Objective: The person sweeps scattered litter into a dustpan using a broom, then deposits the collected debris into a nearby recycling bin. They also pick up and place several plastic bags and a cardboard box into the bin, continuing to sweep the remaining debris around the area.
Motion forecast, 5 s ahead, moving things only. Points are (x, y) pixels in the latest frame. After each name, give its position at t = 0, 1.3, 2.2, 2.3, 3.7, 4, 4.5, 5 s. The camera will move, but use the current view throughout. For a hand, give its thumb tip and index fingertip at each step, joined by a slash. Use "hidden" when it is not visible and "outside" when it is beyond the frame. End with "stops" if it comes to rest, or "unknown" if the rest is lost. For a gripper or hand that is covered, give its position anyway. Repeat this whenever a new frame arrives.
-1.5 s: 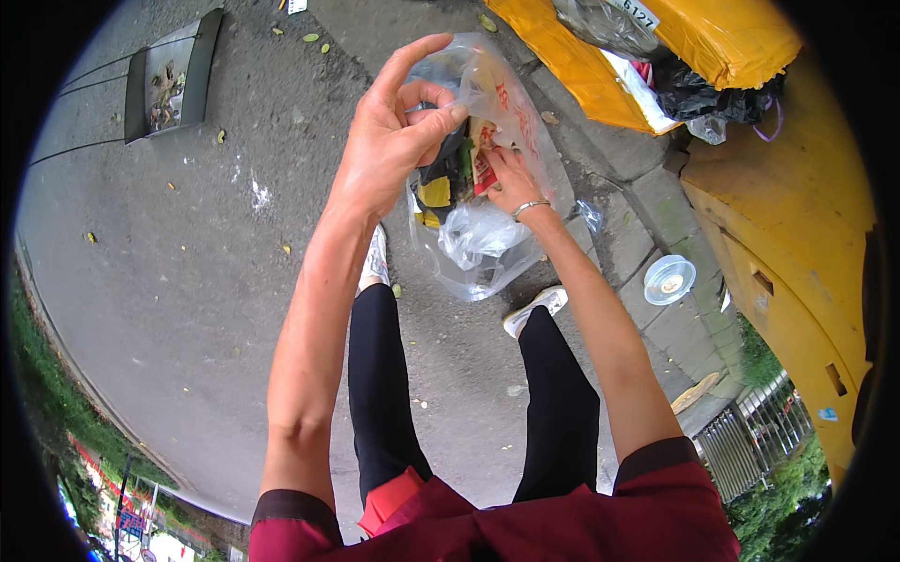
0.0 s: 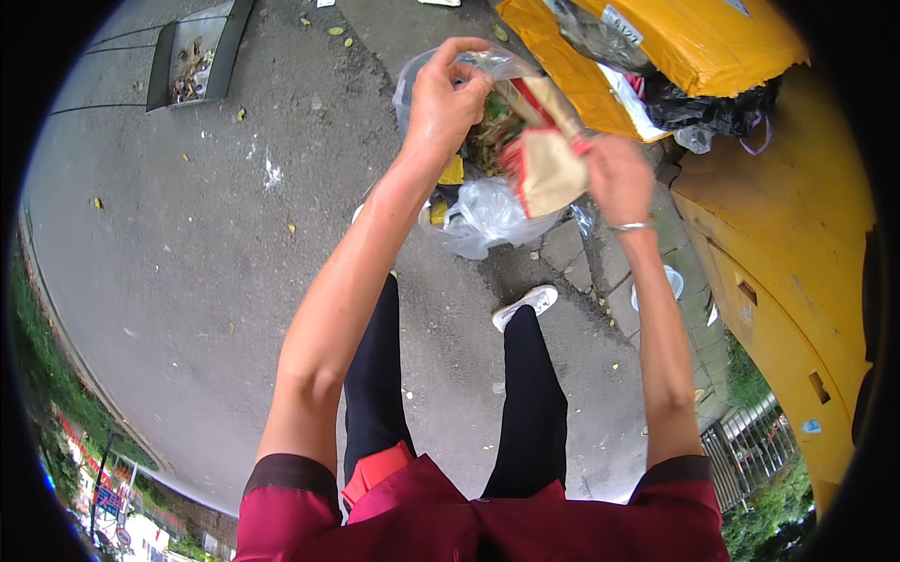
large clear plastic trash bag with red print: (478, 162) (463, 136) (463, 136) (463, 136) (456, 130) (454, 145) (459, 149) (459, 156)
red and tan paper bag: (546, 155) (511, 236) (488, 229) (491, 233) (484, 194) (516, 198) (615, 278) (623, 285)
left hand: (494, 85)/(489, 55) (455, 278)/(450, 271) (479, 277)/(471, 276) (493, 287)/(485, 279) (415, 165)/(415, 135) (399, 180)/(413, 139) (413, 169)/(415, 149) (422, 166)/(418, 150)
right hand: (596, 153)/(596, 151) (574, 297)/(566, 286) (497, 271)/(509, 238) (506, 275)/(520, 245) (524, 222)/(530, 194) (560, 241)/(570, 214) (629, 313)/(636, 300) (638, 332)/(646, 332)

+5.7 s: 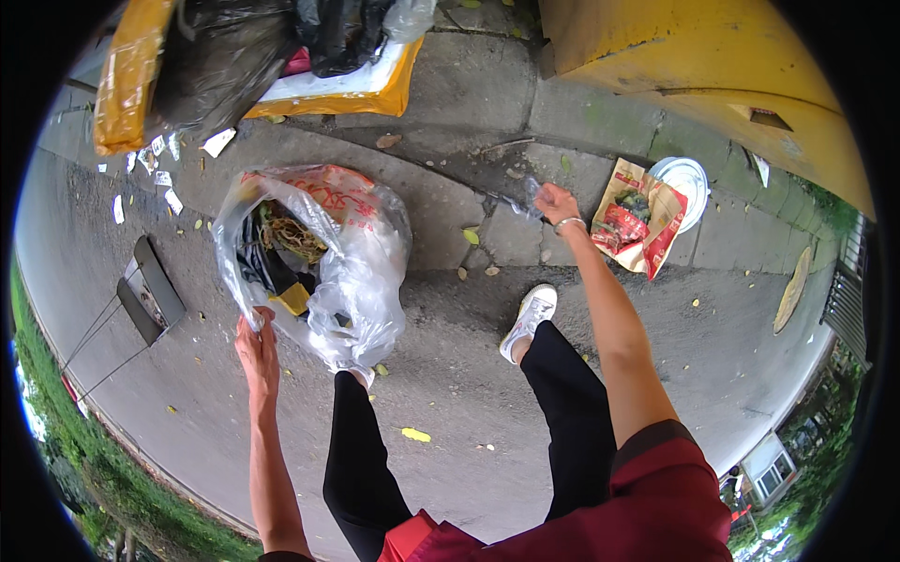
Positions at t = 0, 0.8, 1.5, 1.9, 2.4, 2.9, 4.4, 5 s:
large clear plastic trash bag with red print: (316, 263) (316, 253) (305, 287) (311, 258) (315, 255) (329, 257) (351, 249) (301, 261)
left hand: (265, 318)/(270, 321) (209, 308)/(219, 313) (242, 389)/(241, 381) (263, 329)/(267, 338) (272, 351)/(280, 356) (289, 334)/(294, 329) (271, 393)/(268, 374) (178, 349)/(185, 355)
right hand: (539, 199)/(539, 192) (433, 339)/(426, 332) (217, 406)/(209, 404) (523, 12)/outside outside (496, 70)/(513, 67) (342, 259)/(339, 258) (369, 303)/(368, 297)

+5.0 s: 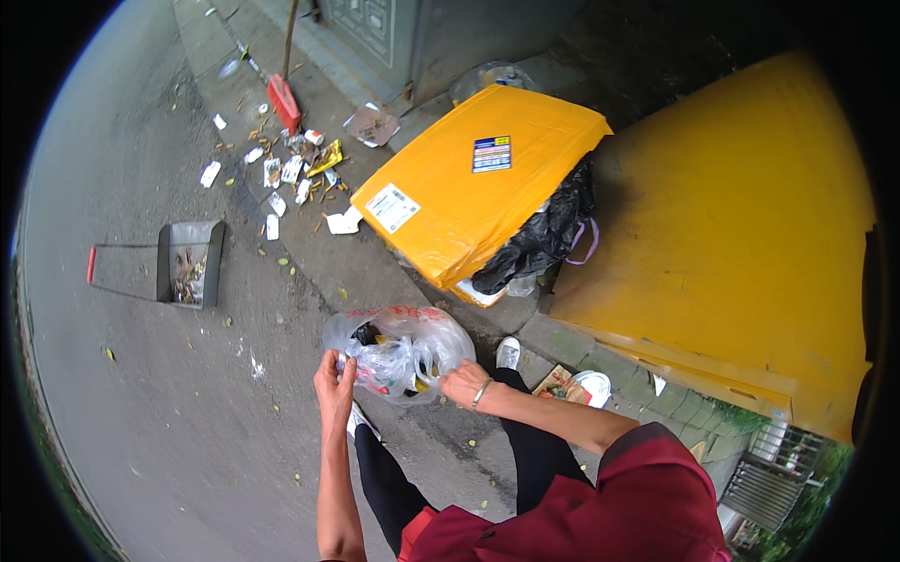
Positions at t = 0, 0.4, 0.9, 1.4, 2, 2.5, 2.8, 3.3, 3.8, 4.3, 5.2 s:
small clear plastic bag of litter: (492, 79) (492, 79) (492, 79) (492, 79) (492, 79) (492, 79) (492, 79) (492, 79) (512, 85) (540, 67) (587, 18)
left hand: (352, 363)/(347, 367) (370, 251)/(370, 232) (424, 234)/(411, 235) (406, 250)/(403, 246) (242, 338)/(244, 335) (261, 216)/(262, 212) (359, 118)/(360, 114) (491, 96)/(500, 95) (467, 69)/(470, 71) (530, 38)/(525, 34) outside
right hand: (455, 390)/(453, 388) (471, 184)/(463, 172) (484, 237)/(482, 215) (487, 243)/(485, 217) (503, 238)/(508, 215) (490, 244)/(498, 224) (491, 223)/(497, 210) (479, 235)/(490, 224) (482, 223)/(485, 223) (479, 221)/(483, 220) (606, 111)/(622, 110)

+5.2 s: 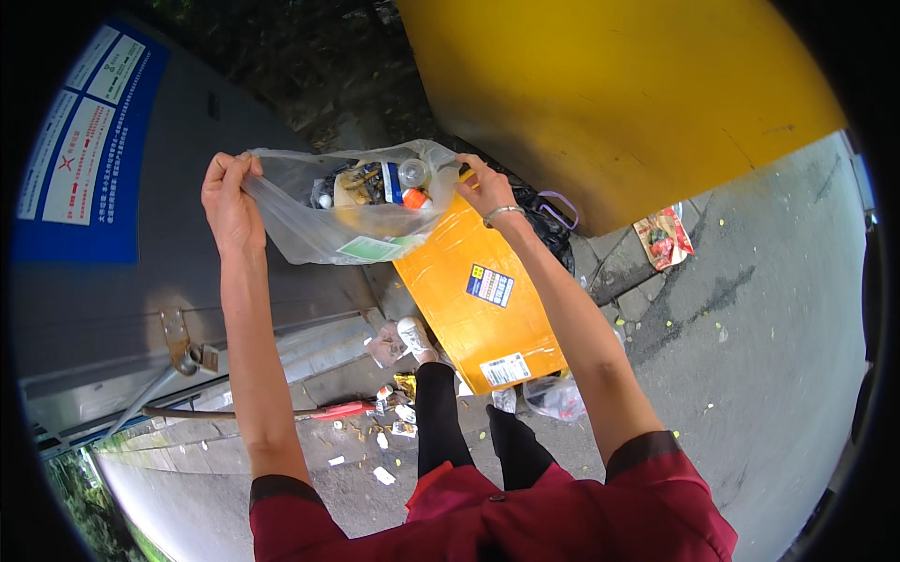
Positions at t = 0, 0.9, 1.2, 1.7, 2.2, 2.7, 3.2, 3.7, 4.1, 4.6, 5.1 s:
small clear plastic bag of litter: (359, 200) (558, 442) (649, 434) (719, 362) (712, 341) (676, 331) (684, 324) (684, 321) (685, 318) (675, 324) (669, 326)
left hand: (245, 155)/(239, 175) (515, 448)/(497, 462) (633, 424)/(621, 434) (694, 357)/(691, 364) (683, 356)/(681, 364) (653, 369)/(649, 368) (685, 346)/(684, 332) (674, 332)/(673, 317) (677, 322)/(669, 310) (688, 332)/(687, 325) (681, 323)/(677, 322)
right hand: (463, 189)/(462, 165) (618, 430)/(619, 430) (684, 425)/(687, 424) (736, 373)/(738, 368) (740, 341)/(739, 333) (705, 316)/(703, 307) (699, 348)/(696, 338) (711, 312)/(711, 299) (710, 309)/(710, 296) (698, 331)/(691, 323) (683, 318)/(683, 315)

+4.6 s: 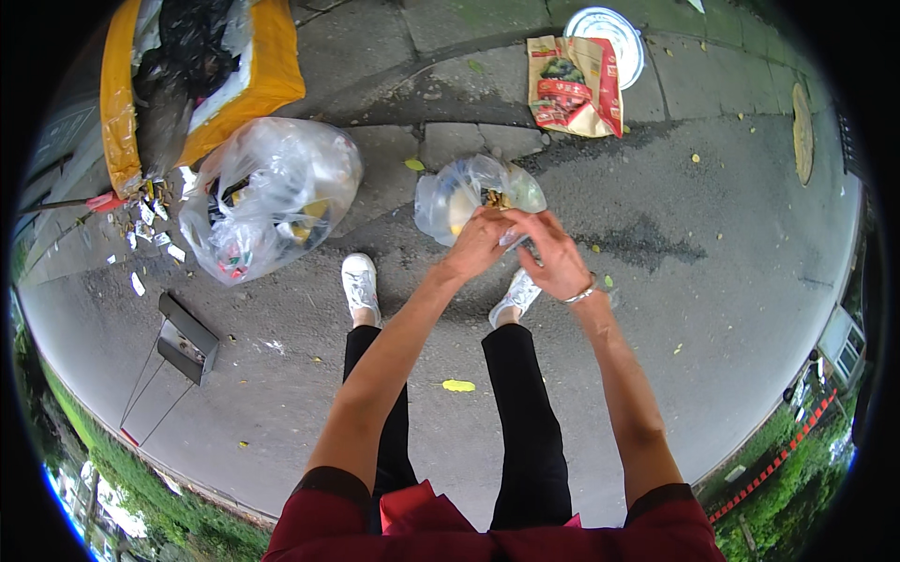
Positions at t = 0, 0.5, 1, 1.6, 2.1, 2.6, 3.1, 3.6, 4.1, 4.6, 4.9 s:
small clear plastic bag of litter: (478, 200) (477, 203) (482, 198) (485, 203) (475, 204) (474, 202) (471, 205) (479, 206) (480, 209) (434, 232) (426, 234)
left hand: (517, 240)/(521, 224) (508, 211)/(506, 207) (504, 228)/(516, 214) (484, 232)/(477, 238) (477, 227)/(483, 224) (516, 223)/(508, 219) (511, 216)/(512, 215) (472, 235)/(464, 220) (275, 172)/(222, 188) (311, 176)/(271, 174) (290, 176)/(261, 171)
right hand: (528, 246)/(512, 213) (522, 208)/(524, 201) (516, 205)/(514, 198) (541, 193)/(544, 193) (556, 200)/(559, 200) (521, 205)/(518, 201) (521, 210)/(509, 195) (543, 207)/(542, 196) (515, 220)/(519, 216) (495, 249)/(502, 245) (492, 257)/(501, 253)

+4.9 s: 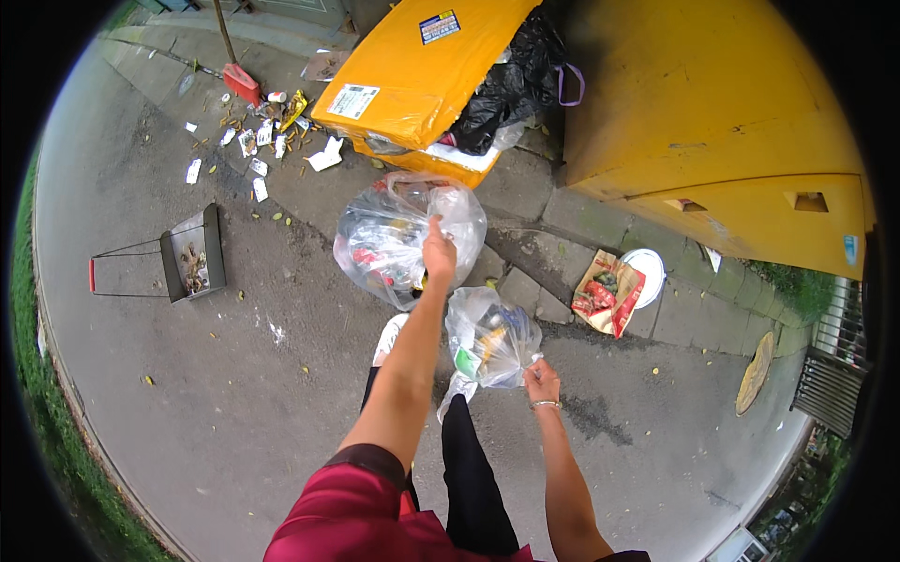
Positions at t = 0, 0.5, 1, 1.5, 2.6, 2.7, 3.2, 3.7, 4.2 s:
large clear plastic trash bag with red print: (409, 236) (314, 294) (211, 441) (172, 485) (53, 341) (50, 318) (39, 182) (59, 132) (90, 68)
small clear plastic bag of litter: (492, 337) (558, 375) (416, 339) (130, 259) hidden (29, 251) (36, 206) (53, 150) (83, 84)
left hand: (449, 243)/(434, 222) (223, 359)/(211, 337) (182, 469)/(173, 460) (140, 498)/(137, 494) (31, 321)/(31, 318) (28, 297)/(28, 294) unknown
right hand: (525, 373)/(530, 373) (578, 385)/(585, 386) (469, 335)/(480, 343) (106, 184)/(106, 181) unknown

